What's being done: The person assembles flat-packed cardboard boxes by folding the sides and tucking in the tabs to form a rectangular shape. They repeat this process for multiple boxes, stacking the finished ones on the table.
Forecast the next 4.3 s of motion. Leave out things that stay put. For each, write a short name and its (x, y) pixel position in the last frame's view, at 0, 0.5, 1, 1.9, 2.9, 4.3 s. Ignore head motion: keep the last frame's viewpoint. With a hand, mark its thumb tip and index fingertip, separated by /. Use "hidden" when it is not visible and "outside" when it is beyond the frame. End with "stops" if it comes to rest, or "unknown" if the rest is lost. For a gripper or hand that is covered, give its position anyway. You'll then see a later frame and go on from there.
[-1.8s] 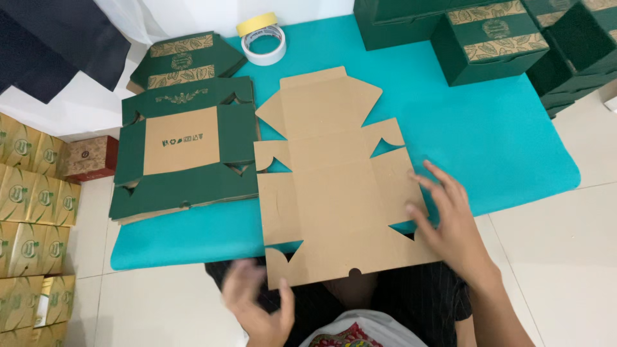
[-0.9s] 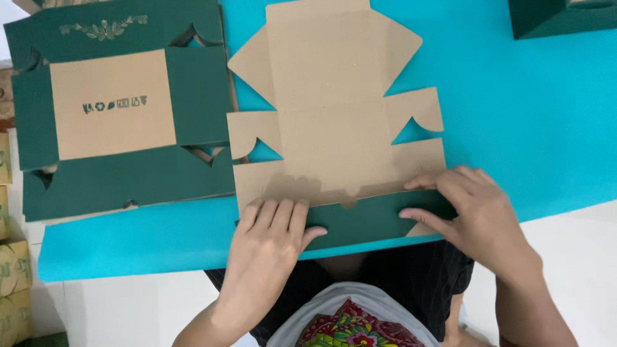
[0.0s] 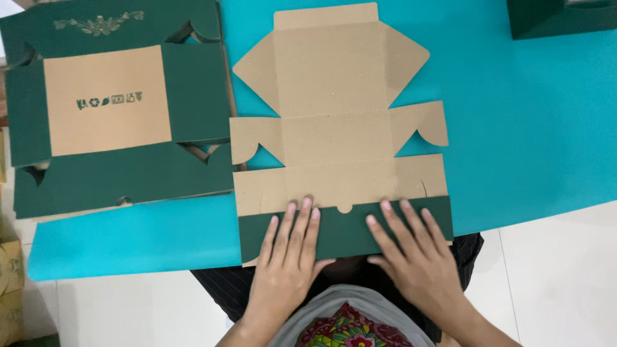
green and brown cardboard box: (338, 140) (343, 152) (347, 121) (340, 129) (348, 131) (350, 118)
left hand: (338, 258)/(317, 211) (295, 251)/(313, 227) (290, 124)/(286, 99) (336, 88)/(321, 59) (365, 127)/(347, 62) (355, 136)/(363, 133)
right hand: (366, 258)/(368, 218) (422, 248)/(390, 224) (407, 109)/(407, 103) (357, 178)/(355, 142) (463, 79)/(446, 19) (404, 189)/(386, 157)

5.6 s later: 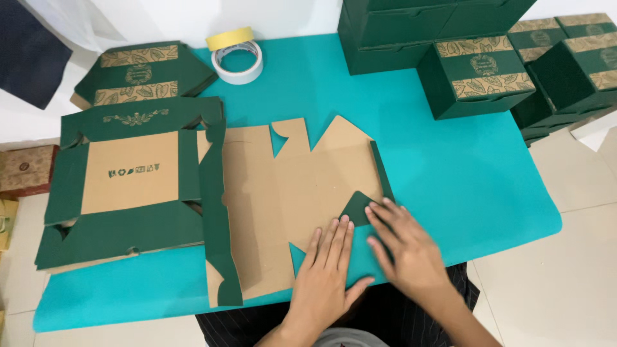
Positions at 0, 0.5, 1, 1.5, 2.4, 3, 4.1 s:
green and brown cardboard box: (299, 198) (298, 196) (297, 197) (296, 196) (296, 187) (298, 190) (326, 175)
left hand: (376, 278)/(352, 223) (375, 281)/(346, 223) (326, 283)/(309, 237) (299, 223)/(291, 206) (307, 268)/(302, 231) (290, 299)/(244, 232) (286, 214)/(257, 185)
right hand: (369, 239)/(366, 211) (359, 247)/(362, 208) (366, 248)/(365, 211) (335, 251)/(323, 237) (315, 257)/(311, 225) (346, 256)/(340, 222) (336, 248)/(329, 225)

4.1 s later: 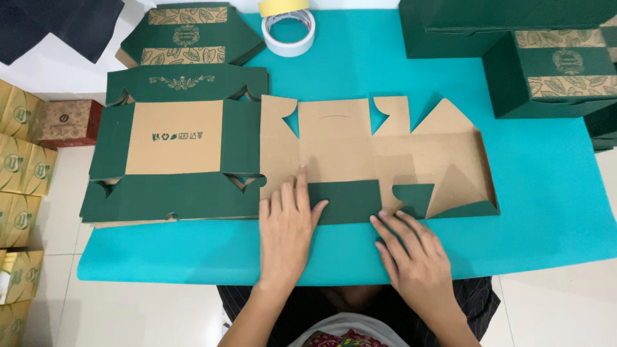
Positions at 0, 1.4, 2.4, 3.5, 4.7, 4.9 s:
green and brown cardboard box: (376, 166) (371, 167) (383, 167) (395, 193) (383, 191) (383, 188)
left hand: (326, 200)/(301, 167) (282, 219)/(268, 199) (271, 253)/(278, 219) (381, 316)/(362, 248) (270, 268)/(285, 221) (276, 242)/(269, 222)
right hand: (376, 243)/(372, 218) (332, 251)/(328, 218) (328, 266)/(318, 230) (436, 218)/(429, 196) (368, 257)/(360, 236) (330, 251)/(330, 229)

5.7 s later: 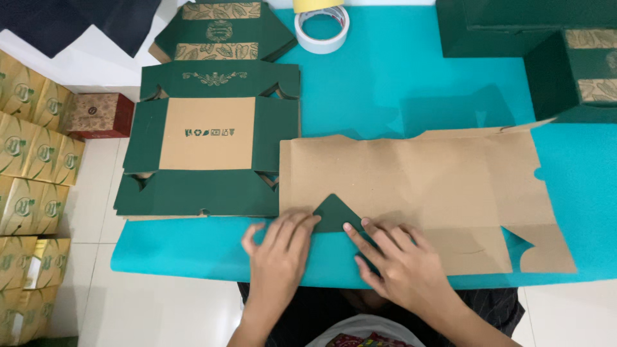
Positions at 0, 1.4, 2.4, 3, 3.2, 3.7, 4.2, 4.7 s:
green and brown cardboard box: (410, 191) (393, 191) (391, 183) (355, 186) (354, 187) (353, 180) (351, 183) (354, 186)
left hand: (307, 227)/(318, 218) (352, 270)/(346, 251) (344, 252)/(361, 227) (302, 250)/(325, 224) (341, 265)/(352, 240) (373, 261)/(376, 224) (380, 265)/(389, 225) (410, 261)/(409, 221)
right hand: (357, 257)/(345, 226) (388, 279)/(379, 228) (376, 225)/(396, 194) (413, 293)/(413, 225) (431, 279)/(418, 239) (424, 211)/(456, 182) (415, 242)/(396, 223) (432, 241)/(428, 223)

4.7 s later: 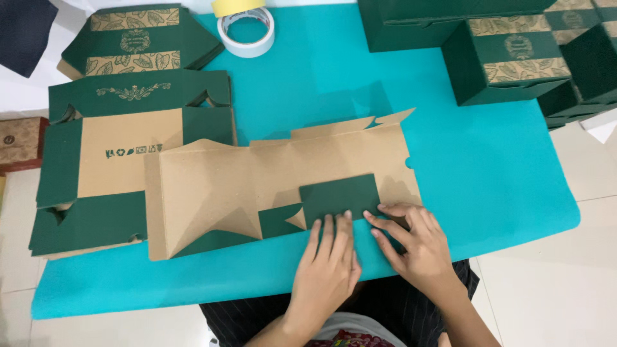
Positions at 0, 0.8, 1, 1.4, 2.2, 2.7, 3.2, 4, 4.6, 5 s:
left hand: (356, 254)/(350, 215) (379, 256)/(381, 219) (378, 255)/(387, 225) (381, 251)/(389, 212) (380, 254)/(391, 214) (299, 289)/(304, 282) (330, 213)/(314, 194) (335, 217)/(335, 212) (328, 214)/(327, 219) (333, 214)/(335, 219)
right hand: (374, 232)/(368, 214) (429, 254)/(416, 214) (413, 218)/(427, 185) (403, 201)/(427, 165) (410, 207)/(428, 165) (434, 231)/(445, 203) (415, 206)/(424, 186) (399, 208)/(401, 201) (397, 208)/(388, 205) (379, 215)/(370, 221)

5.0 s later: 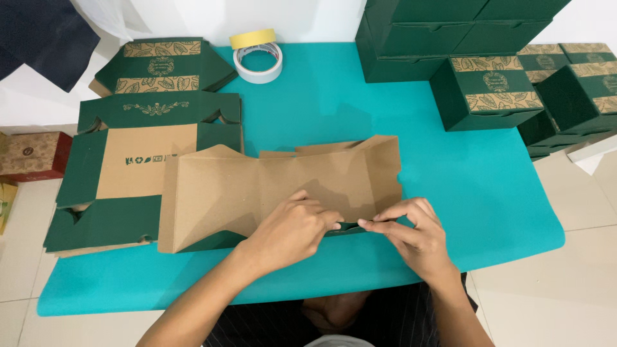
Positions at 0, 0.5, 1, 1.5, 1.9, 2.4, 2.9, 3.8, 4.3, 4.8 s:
green and brown cardboard box: (287, 188) (287, 192) (291, 188) (306, 186) (322, 183) (333, 181) (357, 175) (348, 172) (346, 181) (360, 161)
left hand: (333, 222)/(334, 227) (270, 254)/(251, 232) (279, 252)/(285, 244) (321, 236)/(322, 231) (319, 234)/(345, 218) (326, 234)/(344, 227) (286, 208)/(317, 182) (303, 237)/(302, 234) (291, 248)/(294, 248) (329, 225)/(333, 217)
right hand: (376, 223)/(367, 228) (379, 226)/(370, 215) (374, 223)/(367, 215) (374, 222)/(363, 227) (377, 224)/(364, 228) (391, 231)/(375, 215) (417, 233)/(409, 214) (343, 213)/(338, 206) (342, 208)/(338, 201) (361, 211)/(352, 190)

